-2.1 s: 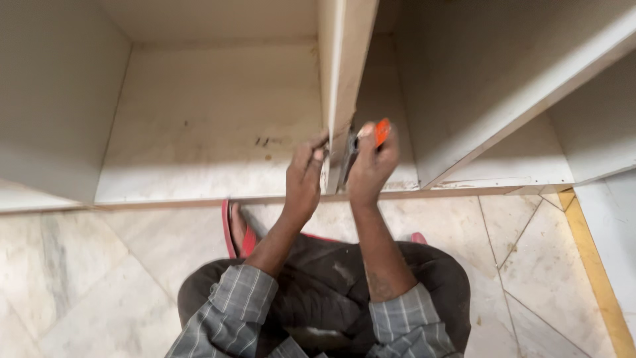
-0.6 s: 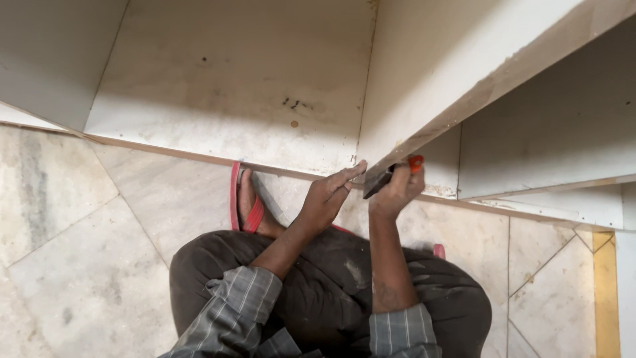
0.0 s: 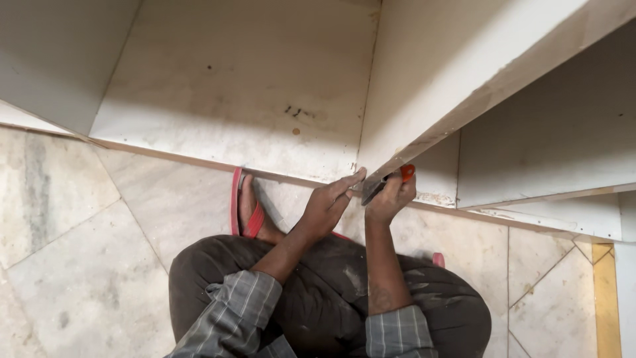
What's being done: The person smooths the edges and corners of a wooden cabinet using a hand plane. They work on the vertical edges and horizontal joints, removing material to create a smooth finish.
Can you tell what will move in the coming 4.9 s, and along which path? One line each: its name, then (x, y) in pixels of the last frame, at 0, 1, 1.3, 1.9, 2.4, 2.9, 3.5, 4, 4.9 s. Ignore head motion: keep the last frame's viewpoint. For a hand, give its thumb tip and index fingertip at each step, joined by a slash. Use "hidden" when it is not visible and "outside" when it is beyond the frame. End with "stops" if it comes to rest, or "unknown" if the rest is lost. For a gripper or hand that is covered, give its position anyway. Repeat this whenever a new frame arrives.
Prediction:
black hand plane with orange handle: (380, 186) (400, 179) (422, 168) (414, 177) (415, 170) (422, 186) (425, 181) (424, 174) outside
left hand: (350, 191)/(361, 170) (352, 192)/(363, 174) (350, 188)/(361, 171) (352, 188)/(365, 171) (362, 190)/(372, 173) (413, 170)/(393, 147) (415, 161)/(396, 158) (391, 159)/(395, 150) (434, 119)/(470, 76)
right hand: (399, 168)/(392, 166) (422, 164)/(418, 164) (439, 165)/(440, 165) (433, 169)/(428, 168) (430, 165)/(423, 164) (439, 179)/(433, 176) (443, 173)/(437, 171) (443, 162)/(438, 170) outside

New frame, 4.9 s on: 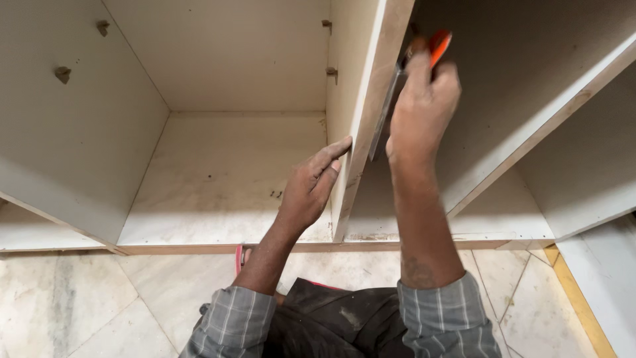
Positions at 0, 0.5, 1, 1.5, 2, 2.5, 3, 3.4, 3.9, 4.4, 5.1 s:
black hand plane with orange handle: (396, 89) (405, 92) (373, 166) (366, 187) (381, 162) (402, 117) (395, 139) (375, 174) (386, 146) (385, 147) (377, 190)
left hand: (336, 162)/(348, 138) (338, 156)/(350, 134) (335, 162)/(349, 139) (340, 164)/(352, 137) (341, 162)/(355, 137) (341, 163)/(356, 139) (344, 161)/(357, 136) (341, 164)/(352, 137) (340, 166)/(351, 140) (340, 168)/(351, 140) (346, 177)/(355, 144)
right hand: (424, 47)/(410, 65) (446, 36)/(427, 39) (390, 133)/(380, 139) (385, 161)/(377, 168) (402, 134)/(391, 142) (433, 83)/(416, 85) (421, 116)/(409, 122) (394, 158)/(386, 165) (413, 126)/(400, 135) (412, 131)/(401, 138) (395, 174)/(387, 180)

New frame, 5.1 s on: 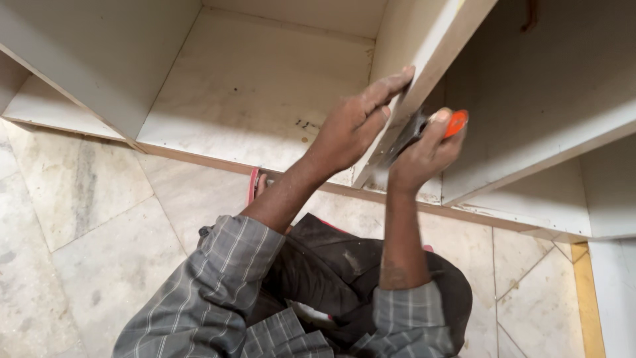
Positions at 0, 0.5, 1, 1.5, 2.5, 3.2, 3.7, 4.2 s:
black hand plane with orange handle: (415, 135) (415, 134) (387, 165) (379, 176) (399, 162) (414, 184) (438, 188) (423, 176)
left hand: (386, 109)/(408, 69) (384, 110)/(406, 70) (382, 114)/(403, 70) (384, 115)/(402, 75) (389, 123)/(399, 91) (386, 205)/(390, 194) (395, 197)/(394, 188) (371, 229)/(372, 217)
right hand: (443, 120)/(430, 126) (442, 129)/(431, 132) (408, 144)/(400, 150) (398, 159)/(394, 161) (417, 155)/(412, 157) (442, 172)/(433, 171) (471, 178)/(462, 177) (442, 167)/(437, 165)

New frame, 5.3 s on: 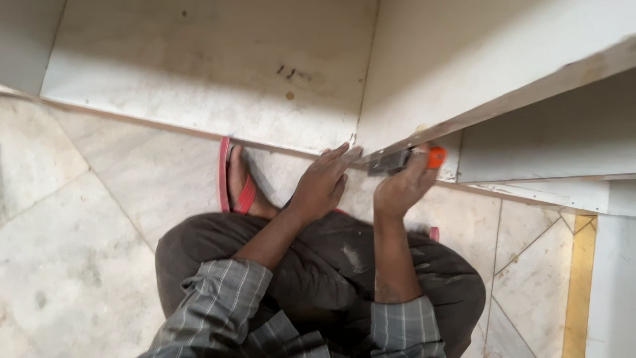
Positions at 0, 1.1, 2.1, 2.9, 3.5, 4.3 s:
black hand plane with orange handle: (393, 161) (397, 157) (376, 186) (347, 176) (379, 111) (391, 82)
left hand: (342, 175)/(356, 145) (346, 175)/(362, 150) (351, 171)/(352, 158) (340, 176)/(358, 140) (391, 155)/(374, 92) (394, 115)/(393, 62)
right hand: (418, 151)/(414, 143) (435, 132)/(425, 130) (399, 171)/(391, 170) (325, 216)/(334, 197) (374, 141)/(394, 131) (365, 134)/(374, 117)

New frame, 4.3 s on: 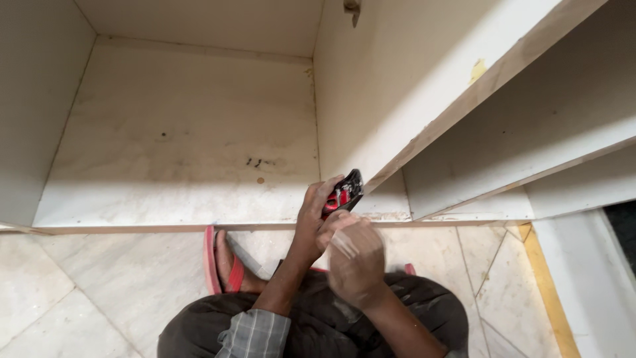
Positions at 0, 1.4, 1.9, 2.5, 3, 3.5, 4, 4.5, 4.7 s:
black hand plane with orange handle: (341, 197) (341, 195) (378, 174) (467, 77) (355, 199) (376, 171) (457, 89) (359, 199) (383, 174)
left hand: (349, 216)/(339, 180) (327, 216)/(328, 208) (346, 208)/(345, 194) (375, 151)/(371, 123) (338, 222)/(337, 207) (354, 209)/(344, 182) (397, 172)/(385, 132) (341, 233)/(339, 216) (352, 218)/(347, 194)
right hand: (332, 238)/(335, 226) (308, 207)/(309, 201) (330, 188)/(331, 182) (346, 102)/(366, 107) (314, 212)/(315, 206) (333, 181)/(335, 171) (357, 122)/(364, 119) (315, 222)/(313, 214) (329, 204)/(329, 200)

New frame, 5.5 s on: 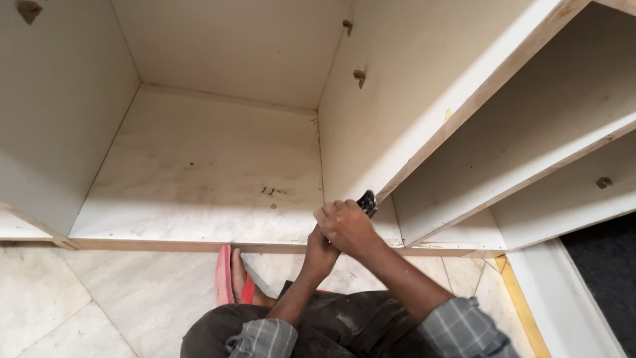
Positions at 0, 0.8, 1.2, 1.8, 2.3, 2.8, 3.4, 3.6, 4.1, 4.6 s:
black hand plane with orange handle: (362, 207) (378, 174) (357, 202) (374, 183) (390, 133) (426, 70) outside (445, 23) outside outside
left hand: (345, 239)/(340, 223) (353, 206)/(348, 180) (336, 230)/(335, 214) (351, 213)/(340, 185) (362, 185)/(354, 161) (387, 142)/(377, 109) (414, 106)/(400, 68) (396, 118)/(381, 98) (385, 100)/(375, 79) (389, 72)/(378, 55)
right hand: (326, 223)/(326, 218) (335, 184)/(333, 173) (321, 218)/(321, 212) (339, 197)/(341, 189) (336, 157)/(335, 151) (355, 102)/(361, 103) (368, 38)/(386, 50) (351, 75)/(363, 77) (348, 35)/(361, 52) outside/(377, 3)

